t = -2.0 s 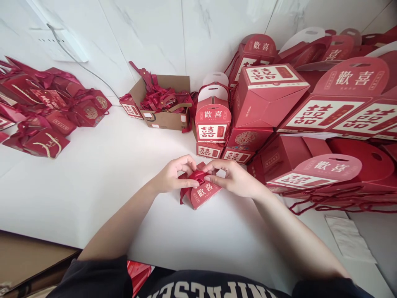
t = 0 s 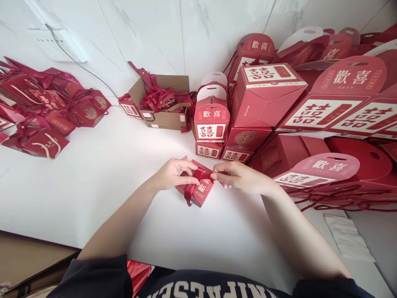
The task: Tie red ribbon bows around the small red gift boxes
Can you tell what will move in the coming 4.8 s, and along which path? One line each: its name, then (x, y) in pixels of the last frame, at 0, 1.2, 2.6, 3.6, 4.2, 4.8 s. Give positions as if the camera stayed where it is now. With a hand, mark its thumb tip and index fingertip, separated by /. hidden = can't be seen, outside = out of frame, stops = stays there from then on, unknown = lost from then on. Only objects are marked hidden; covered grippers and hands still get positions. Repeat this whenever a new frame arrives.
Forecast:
left hand: (199, 182)/(199, 176) (198, 176)/(190, 176) (189, 177)/(194, 178) (196, 179)/(198, 181) (191, 177)/(185, 175) (191, 181)/(189, 183)
right hand: (211, 175)/(223, 184) (201, 173)/(202, 174) (202, 180)/(198, 181) (203, 179)/(203, 176) (202, 177)/(205, 179) (204, 176)/(208, 179)

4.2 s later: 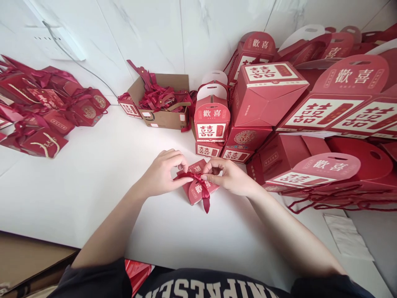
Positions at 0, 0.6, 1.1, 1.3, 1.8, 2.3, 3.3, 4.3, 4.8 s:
left hand: (191, 177)/(185, 175) (191, 180)/(189, 182) (181, 175)/(185, 178) (180, 175)/(193, 171) (187, 173)/(183, 177) (177, 176)/(188, 181) (189, 171)/(193, 168) (184, 173)/(194, 172) (181, 171)/(191, 174)
right hand: (202, 176)/(206, 179) (204, 176)/(208, 179) (213, 171)/(218, 175) (212, 166)/(213, 167) (207, 181)/(210, 183) (209, 178)/(208, 177) (197, 189)/(188, 189) (206, 193)/(212, 197) (212, 175)/(207, 175)

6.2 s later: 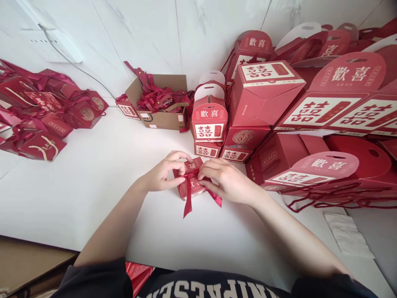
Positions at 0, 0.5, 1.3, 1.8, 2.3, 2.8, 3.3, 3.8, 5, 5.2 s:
left hand: (183, 176)/(180, 179) (186, 176)/(180, 183) (185, 175)/(184, 182) (188, 175)/(182, 184) (188, 182)/(180, 183) (186, 175)/(183, 184) (189, 173)/(189, 182) (189, 181)/(187, 183) (180, 171)/(168, 178) (178, 169)/(167, 176)
right hand: (202, 182)/(201, 182) (194, 187)/(191, 187) (205, 163)/(200, 161) (205, 173)/(210, 176) (201, 178)/(205, 184) (201, 176)/(202, 175) (201, 176)/(215, 185) (209, 185)/(219, 189) (201, 178)/(207, 187) (202, 176)/(210, 186)

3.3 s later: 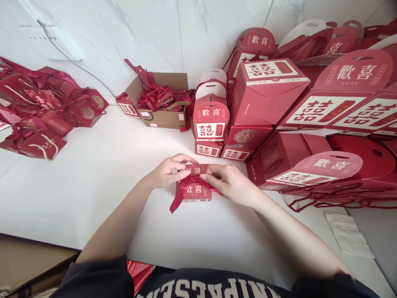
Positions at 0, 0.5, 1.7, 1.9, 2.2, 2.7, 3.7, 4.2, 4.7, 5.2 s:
left hand: (190, 172)/(190, 181) (190, 180)/(188, 182) (181, 170)/(169, 177) (179, 168)/(168, 175) (180, 167)/(172, 175) (180, 173)/(172, 180) (175, 180)/(171, 178) (184, 191)/(176, 205) (179, 195)/(172, 206) (184, 193)/(177, 205)
right hand: (202, 175)/(216, 184) (210, 184)/(220, 188) (203, 177)/(208, 186) (203, 175)/(211, 185) (205, 175)/(213, 184) (206, 182)/(218, 193) (226, 182)/(220, 179) (206, 171)/(213, 181) (206, 176)/(223, 182) (205, 182)/(208, 184)

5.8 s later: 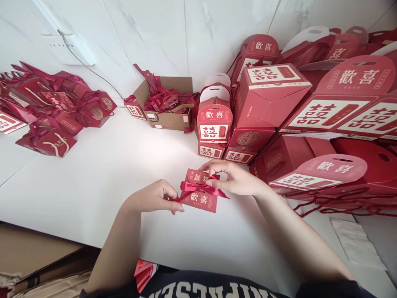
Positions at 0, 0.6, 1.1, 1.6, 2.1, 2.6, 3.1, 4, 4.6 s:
small red gift box: (200, 190) (199, 190) (200, 190) (212, 183) (212, 181) (210, 180) (212, 180) (207, 197) (210, 200)
red satin ribbon: (198, 188) (200, 185) (199, 184) (209, 173) (208, 175) (208, 175) (209, 175) (207, 191) (207, 193)
left hand: (183, 211)/(176, 215) (188, 193)/(191, 174) (187, 208)/(198, 159) (206, 187)/(201, 163) (201, 184)/(201, 184) (204, 188)/(199, 181) (204, 188)/(197, 188) (203, 184)/(189, 188) (208, 201)/(203, 197)
right hand: (208, 182)/(216, 184) (219, 163)/(216, 164) unknown

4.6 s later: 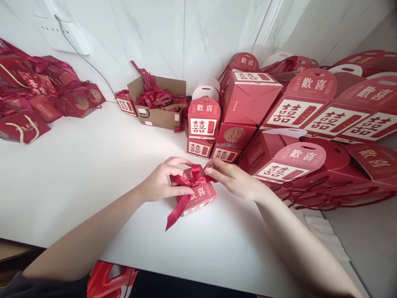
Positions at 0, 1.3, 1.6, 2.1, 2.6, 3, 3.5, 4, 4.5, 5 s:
small red gift box: (194, 190) (195, 194) (196, 197) (199, 201) (200, 188) stops
red satin ribbon: (192, 183) (196, 190) (196, 195) (200, 197) (201, 181) (202, 182) (203, 183) (202, 180) (202, 183) (203, 185)
left hand: (193, 191)/(188, 188) (193, 202)/(192, 190) (193, 207)/(188, 194) (178, 233)/(156, 235) (180, 187)/(172, 191) (185, 179)/(176, 187) (182, 184)/(176, 186) (174, 187)/(175, 193) (193, 183)/(176, 204) (191, 207)/(178, 228)
right hand: (207, 169)/(208, 174) (221, 170)/(214, 170) (209, 189)/(200, 186) (210, 197)/(215, 199) (213, 182)/(217, 191) (212, 178)/(216, 189) (213, 177)/(215, 188) (210, 174)/(219, 187) (208, 177)/(218, 191) (210, 178)/(218, 190)

